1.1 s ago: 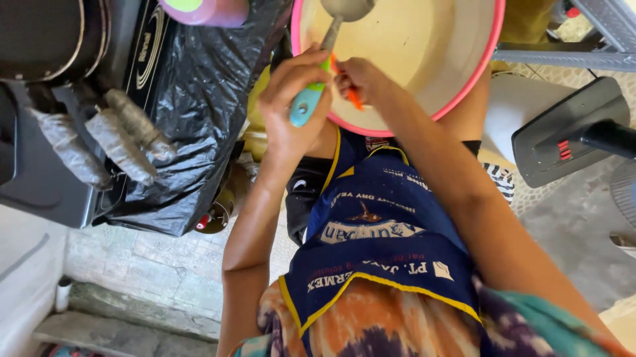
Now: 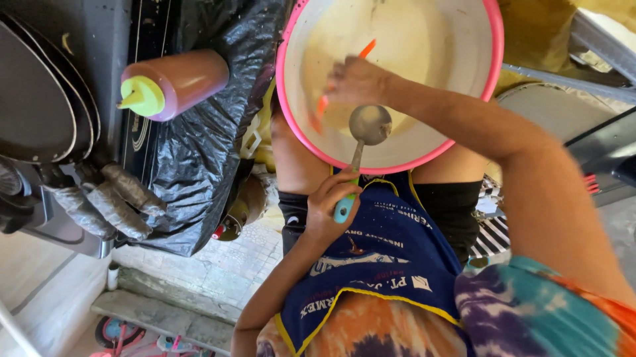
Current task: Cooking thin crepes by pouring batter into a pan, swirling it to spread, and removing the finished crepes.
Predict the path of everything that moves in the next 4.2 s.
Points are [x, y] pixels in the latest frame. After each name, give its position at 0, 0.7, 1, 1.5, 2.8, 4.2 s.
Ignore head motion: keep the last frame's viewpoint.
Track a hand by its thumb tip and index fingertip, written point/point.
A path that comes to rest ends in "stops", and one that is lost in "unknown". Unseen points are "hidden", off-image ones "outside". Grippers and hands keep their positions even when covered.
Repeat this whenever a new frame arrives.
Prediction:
metal ladle with blue-green handle: [358, 159] [365, 163] [363, 164] [360, 159] [340, 160] [347, 155]
orange spatula: [341, 83] [373, 19] [352, 94] outside [357, 32] [359, 21]
left hand: [360, 197]/[359, 191] [367, 202]/[369, 196] [364, 194]/[368, 196] [362, 197]/[364, 190] [346, 191]/[343, 186] [351, 192]/[349, 187]
right hand: [344, 82]/[341, 80] [376, 32]/[359, 14] [355, 95]/[352, 103] outside/[389, 19] [366, 41]/[342, 29] [364, 25]/[346, 12]

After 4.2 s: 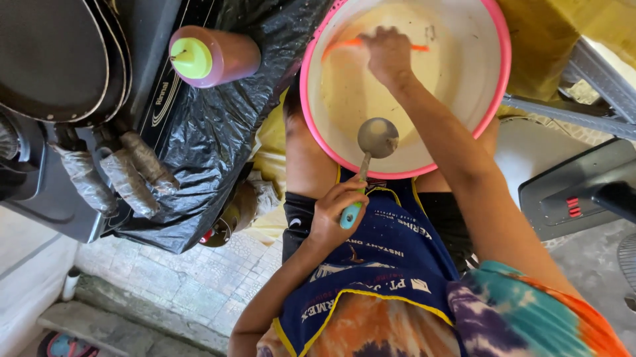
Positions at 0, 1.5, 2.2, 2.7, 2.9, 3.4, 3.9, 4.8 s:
metal ladle with blue-green handle: [365, 169] [375, 137] [379, 135] [375, 133] [369, 133] stops
orange spatula: [374, 45] [466, 111] [460, 110] [454, 103] [475, 105] [492, 100] [474, 97] [483, 100]
left hand: [366, 205]/[366, 200] [371, 153]/[363, 160] [375, 153]/[366, 161] [368, 151]/[359, 160] [364, 151]/[355, 160] [363, 151]/[352, 161] [365, 152]/[355, 161] [359, 150]/[346, 160]
right hand: [378, 49]/[363, 36] [473, 111]/[465, 94] [463, 106]/[463, 99] [458, 102]/[453, 87] [477, 103]/[471, 90] [490, 99]/[486, 85] [481, 93]/[482, 85] [485, 96]/[480, 87]

